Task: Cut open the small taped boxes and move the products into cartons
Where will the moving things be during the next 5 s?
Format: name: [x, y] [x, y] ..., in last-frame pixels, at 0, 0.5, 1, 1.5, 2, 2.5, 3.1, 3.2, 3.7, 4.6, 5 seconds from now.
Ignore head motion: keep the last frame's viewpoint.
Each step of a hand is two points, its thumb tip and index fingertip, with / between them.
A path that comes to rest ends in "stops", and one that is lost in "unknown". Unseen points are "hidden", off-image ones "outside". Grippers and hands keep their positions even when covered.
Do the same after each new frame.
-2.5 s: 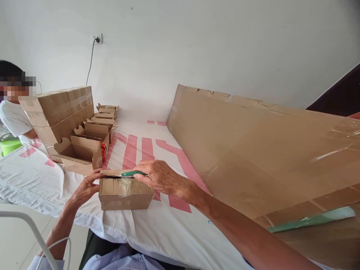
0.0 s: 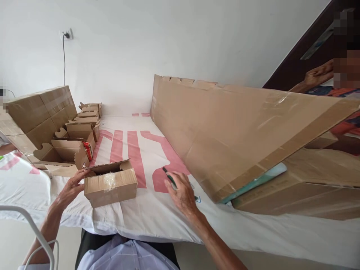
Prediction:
green utility knife: [172, 181] [179, 187] stops
left hand: [90, 184]/[92, 171] [90, 184]/[93, 172] [88, 183]/[93, 175] [89, 182]/[94, 176] [89, 182]/[94, 176] [89, 182]/[93, 175] [90, 181]/[93, 174] [90, 181]/[93, 173] [88, 179]/[91, 170] [91, 188]/[91, 169] [93, 201]/[88, 164]
right hand: [165, 180]/[163, 175] [123, 179]/[119, 170] [119, 175]/[116, 170] [111, 167]/[109, 172] [112, 165]/[114, 171] [127, 167]/[136, 174] [175, 242]/[182, 245] [169, 234]/[183, 241] [162, 211]/[165, 219] [131, 191]/[123, 186] [127, 195]/[122, 190]

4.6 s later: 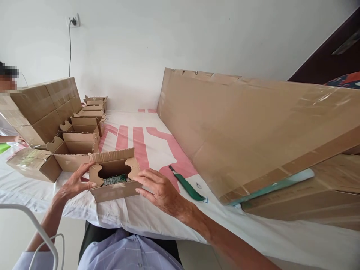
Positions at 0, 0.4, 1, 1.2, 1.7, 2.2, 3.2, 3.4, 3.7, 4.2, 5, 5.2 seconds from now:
small cardboard box: [115, 177] [115, 179] [114, 180] [115, 180] [117, 181] [118, 182] [119, 190] stops
green and white drink carton: [115, 180] [115, 180] [115, 180] [115, 180] [109, 184] [110, 182] [111, 160] [112, 159] [106, 158] [107, 150] [106, 140] [104, 137]
left hand: [96, 182]/[96, 163] [99, 195]/[94, 158] [99, 198]/[96, 163] [99, 198]/[96, 162] [100, 200]/[94, 162] [101, 202]/[96, 163] [107, 180]/[102, 156] [109, 173]/[106, 157] [96, 161]/[97, 153] [105, 154]/[107, 144] [104, 141]/[107, 131] [102, 137]/[104, 127]
right hand: [138, 187]/[130, 182] [133, 191]/[128, 186] [126, 185]/[129, 186] [122, 178]/[125, 183] [117, 185]/[117, 184] [118, 185]/[114, 181] [116, 161]/[113, 154] [118, 160]/[116, 154] [118, 164]/[118, 157] [112, 161]/[111, 162] [110, 143]/[103, 148] [108, 139]/[103, 147]

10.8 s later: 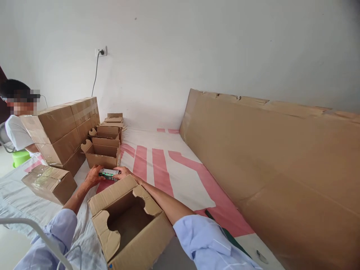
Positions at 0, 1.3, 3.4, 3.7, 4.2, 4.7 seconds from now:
small cardboard box: [130, 223] [128, 224] [96, 175] [95, 175] [93, 173] [93, 172]
green and white drink carton: [110, 174] [102, 175] hidden hidden hidden hidden
left hand: [103, 178]/[104, 168] [90, 240]/[92, 209] [104, 180]/[84, 168] [106, 181]/[88, 166] [110, 184]/[85, 173] [108, 183]/[86, 171]
right hand: [112, 177]/[111, 169] [154, 216]/[159, 219] unknown

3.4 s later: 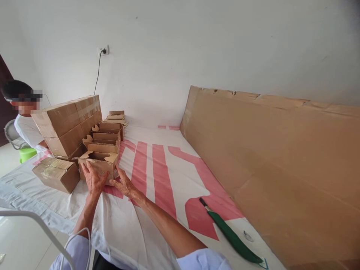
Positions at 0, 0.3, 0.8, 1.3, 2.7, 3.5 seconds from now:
small cardboard box: [100, 167] [99, 166] [97, 165] [97, 164] [93, 170] [93, 170]
left hand: [107, 171]/[88, 160] [109, 172]/[92, 158] [112, 175]/[89, 164] [110, 174]/[90, 163] [72, 183]/[70, 172] [61, 181]/[63, 176]

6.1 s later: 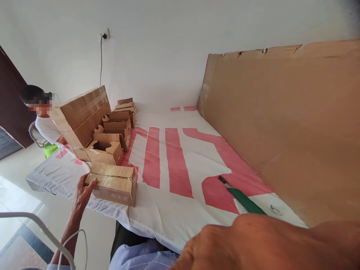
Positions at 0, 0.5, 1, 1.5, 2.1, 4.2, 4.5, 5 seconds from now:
small taped cardboard box: [112, 183] [122, 184] [124, 185] [133, 187] [141, 187] [142, 186] [141, 185] [140, 183]
left hand: [96, 178]/[92, 175] [106, 181]/[101, 175] [109, 182]/[104, 175] [108, 184]/[110, 177] [112, 184]/[114, 176] [116, 180]/[115, 176] stops

